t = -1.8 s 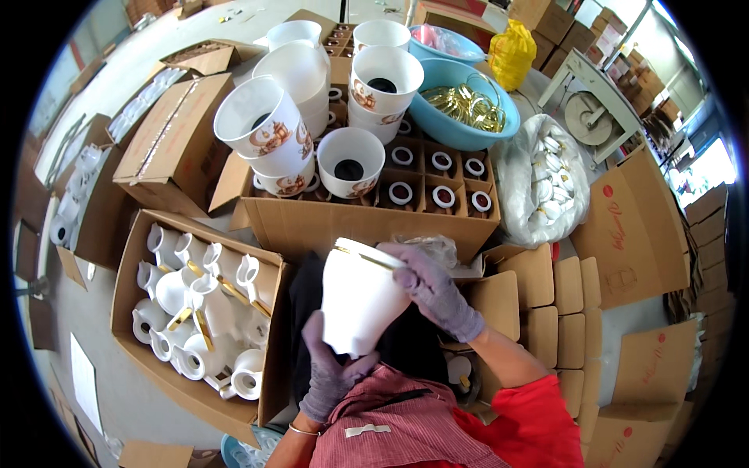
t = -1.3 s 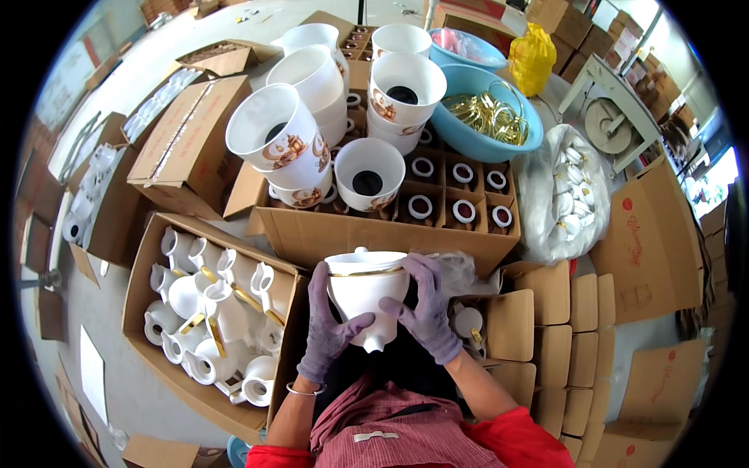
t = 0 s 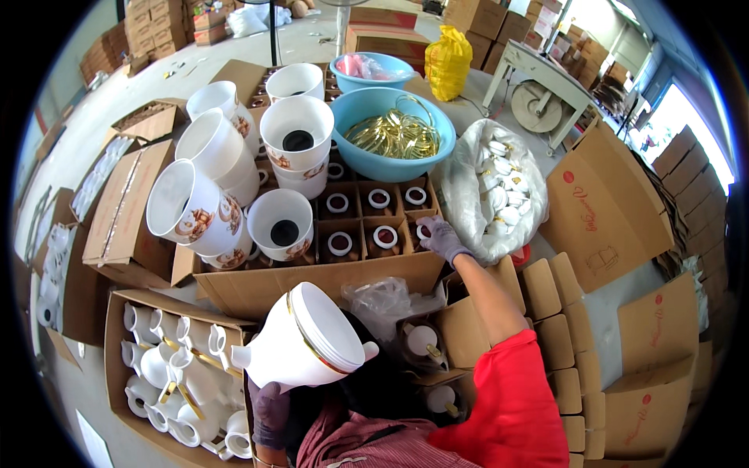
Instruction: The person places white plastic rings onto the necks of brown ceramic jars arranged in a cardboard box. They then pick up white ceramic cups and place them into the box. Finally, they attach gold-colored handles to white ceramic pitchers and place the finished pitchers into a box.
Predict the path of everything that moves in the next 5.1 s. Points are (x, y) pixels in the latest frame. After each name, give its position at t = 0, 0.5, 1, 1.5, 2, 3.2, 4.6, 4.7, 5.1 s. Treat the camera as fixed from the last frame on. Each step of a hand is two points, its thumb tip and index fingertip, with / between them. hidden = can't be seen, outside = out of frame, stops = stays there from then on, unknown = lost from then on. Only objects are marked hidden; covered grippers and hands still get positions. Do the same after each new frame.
white pitcher body with handle and gold band: (302, 339) (280, 346) (308, 390) (338, 414) (369, 361) (236, 364) (286, 392) (288, 390) (292, 386)
silvered glass flask liner: (424, 234) (427, 320) (374, 422) (387, 425) (367, 353) (283, 349) hidden hidden hidden
white printed cup-shaped pitcher base: (281, 225) (281, 225) (281, 225) (281, 225) (281, 225) (342, 325) (352, 381) (355, 378) (358, 372)
left hand: (265, 388)/(261, 351) (226, 378)/(240, 350) (256, 401)/(257, 358) (312, 413)/(297, 378) (363, 421)/(306, 347) (216, 395)/(232, 375) (279, 416)/(277, 402) (279, 415)/(279, 401) (279, 409)/(284, 401)
right hand: (424, 242)/(420, 220) (439, 316)/(427, 283) (374, 418)/(361, 374) (398, 421)/(394, 398) (389, 371)/(385, 346) (375, 348)/(366, 313) (379, 401)/(373, 330) (381, 400)/(373, 327) (387, 391)/(374, 318)

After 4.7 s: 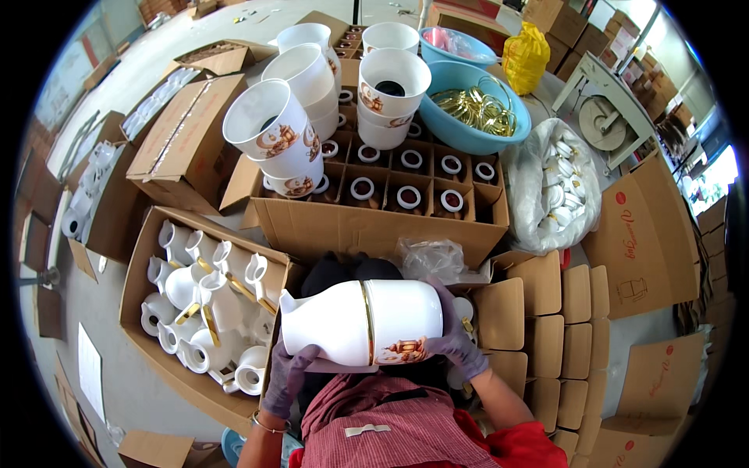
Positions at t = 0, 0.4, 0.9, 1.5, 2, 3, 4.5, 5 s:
white pitcher body with handle and gold band: (329, 325) (335, 320) (326, 298) (347, 286) (331, 278) (287, 285) (364, 297) (360, 308)
white printed cup-shaped pitcher base: (406, 322) (413, 315) (419, 288) (431, 284) (413, 282) (366, 274) hidden hidden
left hand: (311, 350)/(312, 337) (313, 343)/(319, 338) (306, 327)/(305, 304) (320, 315)/(315, 296) (304, 292)/(317, 300) (254, 304)/(289, 275) (315, 319)/(312, 295) (327, 313)/(325, 290)
right hand: (424, 351)/(428, 279) (436, 340)/(433, 269) (456, 270)/(436, 241) (450, 250)/(417, 244) (451, 262)/(432, 236) (414, 272)/(418, 258) (534, 211)/(542, 200) (545, 223)/(549, 222)

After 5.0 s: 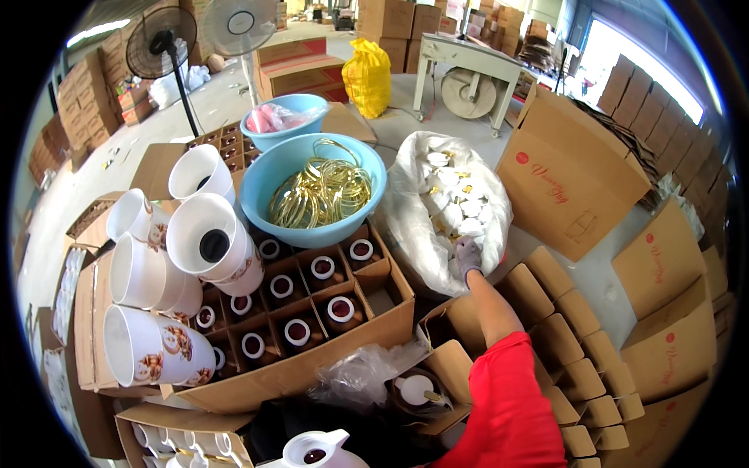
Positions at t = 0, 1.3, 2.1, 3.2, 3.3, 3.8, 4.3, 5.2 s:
white pitcher body with handle and gold band: (316, 453) outside outside outside outside outside outside outside
white printed cup-shaped pitcher base: hidden outside outside outside outside (292, 447) outside outside
white lid with gold lever: hidden (387, 346) (352, 458) (325, 455) outside hidden hidden hidden
clear plastic bag: hidden hidden (349, 383) (349, 383) (349, 383) (349, 383) (356, 368) (265, 407)
left hand: outside/(278, 452) outside outside outside outside outside (280, 441)/(268, 423) (221, 445)/(227, 429)
right hand: (454, 243)/(457, 239) (401, 353)/(389, 322) outside/(341, 433) outside/(317, 436) outside (361, 387)/(351, 365) (373, 325)/(373, 331) (313, 373)/(313, 368)

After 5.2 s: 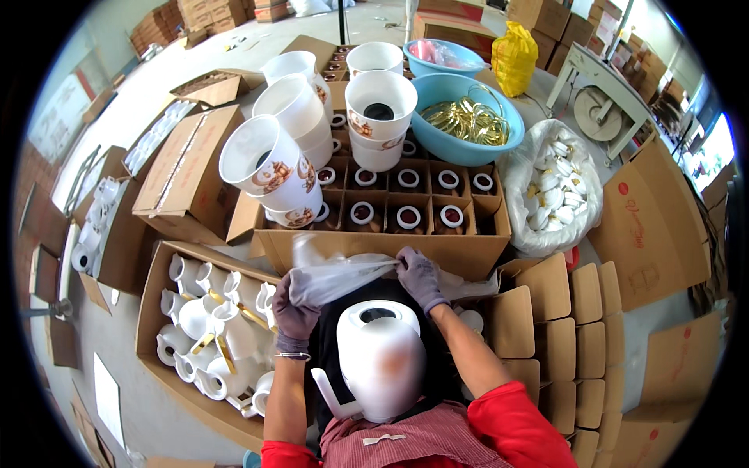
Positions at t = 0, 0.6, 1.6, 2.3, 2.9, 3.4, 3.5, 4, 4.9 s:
white pitcher body with handle and gold band: (384, 390) (372, 394) (609, 454) outside hidden hidden hidden hidden hidden
white printed cup-shaped pitcher base: (379, 335) (374, 341) (559, 442) outside hidden hidden hidden hidden hidden
clear plastic bag: (339, 275) (376, 340) (534, 397) outside hidden hidden hidden hidden hidden
second white pitcher body with handle: (239, 332) (239, 332) (239, 332) (239, 332) (239, 332) (239, 332) (232, 336) (350, 336) (385, 351)
left hand: (284, 285)/(300, 273) (335, 400)/(320, 371) (477, 420)/(495, 403) (480, 366)/(482, 359) (466, 370)/(474, 364) (230, 328)/(217, 324) (224, 336)/(219, 336) (318, 385)/(323, 361) (363, 388)/(350, 336)
right hand: (400, 263)/(403, 258) (406, 416)/(403, 410) (511, 424)/(531, 413) outside outside (539, 459)/(545, 456) (547, 455)/(554, 450) (398, 328)/(399, 324) (484, 124)/(490, 125)

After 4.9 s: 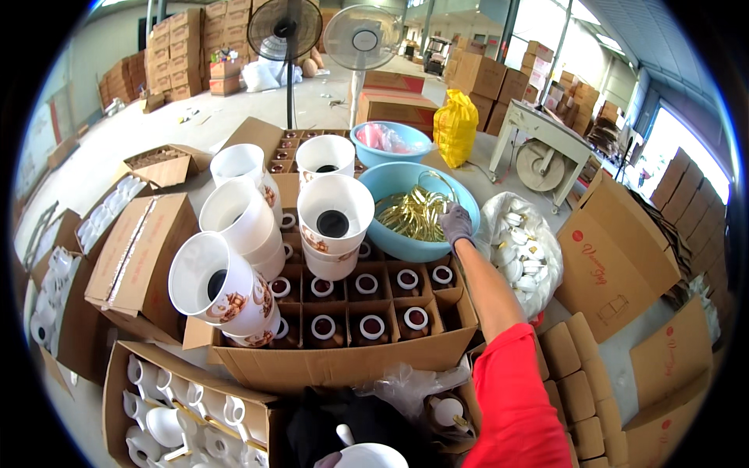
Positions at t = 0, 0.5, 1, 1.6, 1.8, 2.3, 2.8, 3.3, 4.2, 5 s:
second white pitcher body with handle: (370, 457) outside outside outside outside outside outside outside (283, 408) (331, 462)
thin gold ring: (437, 191) (386, 455) outside outside outside outside outside outside (279, 424) (356, 463)
second silvered glass flask liner: (415, 321) (415, 321) (415, 321) (415, 321) (415, 321) (415, 321) (415, 321) (415, 321) (411, 320) outside
left hand: outside/(332, 451) outside/(328, 460) outside outside outside outside outside outside (270, 447)/(268, 419) (275, 465)/(284, 444)
right hand: (435, 212)/(441, 211) outside outside outside/(407, 460) outside/(403, 458) outside outside outside (405, 325)/(401, 308) outside/(408, 459)

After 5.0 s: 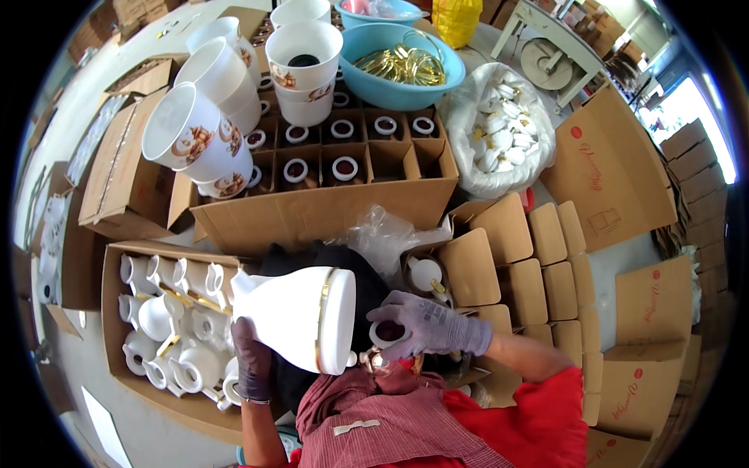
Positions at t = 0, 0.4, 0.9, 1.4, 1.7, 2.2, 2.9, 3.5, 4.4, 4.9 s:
second white pitcher body with handle: (297, 317) (360, 345) (345, 319) (350, 300) (338, 292) (223, 252) (251, 303) (299, 327) (307, 333) (302, 336)
thin gold ring: (324, 321) (394, 365) (409, 316) (346, 285) (309, 266) (256, 235) (274, 295) (342, 320) (349, 322) (346, 325)
second silvered glass flask liner: (392, 349) (403, 339) (315, 320) (353, 295) (345, 287) (279, 222) (313, 285) hidden hidden hidden
second white printed cup-shaped pitcher base: (304, 56) (304, 56) (304, 56) (304, 56) (304, 56) (304, 56) (381, 279) (379, 313) stops
left hand: (242, 322)/(255, 301) (338, 355)/(322, 289) (335, 354)/(285, 285) (327, 360)/(284, 272) (312, 352)/(273, 275) (218, 288)/(226, 271) (234, 344)/(250, 329) (290, 358)/(292, 346) (298, 365)/(289, 347) (293, 371)/(282, 349)
right hand: (388, 357)/(373, 311) (418, 301)/(396, 295) (405, 335)/(399, 295) (399, 295)/(378, 286) (376, 310)/(368, 288) (291, 174)/(301, 152) (401, 307)/(396, 258) (386, 334)/(380, 297) (407, 309)/(396, 269) (400, 315)/(391, 275)

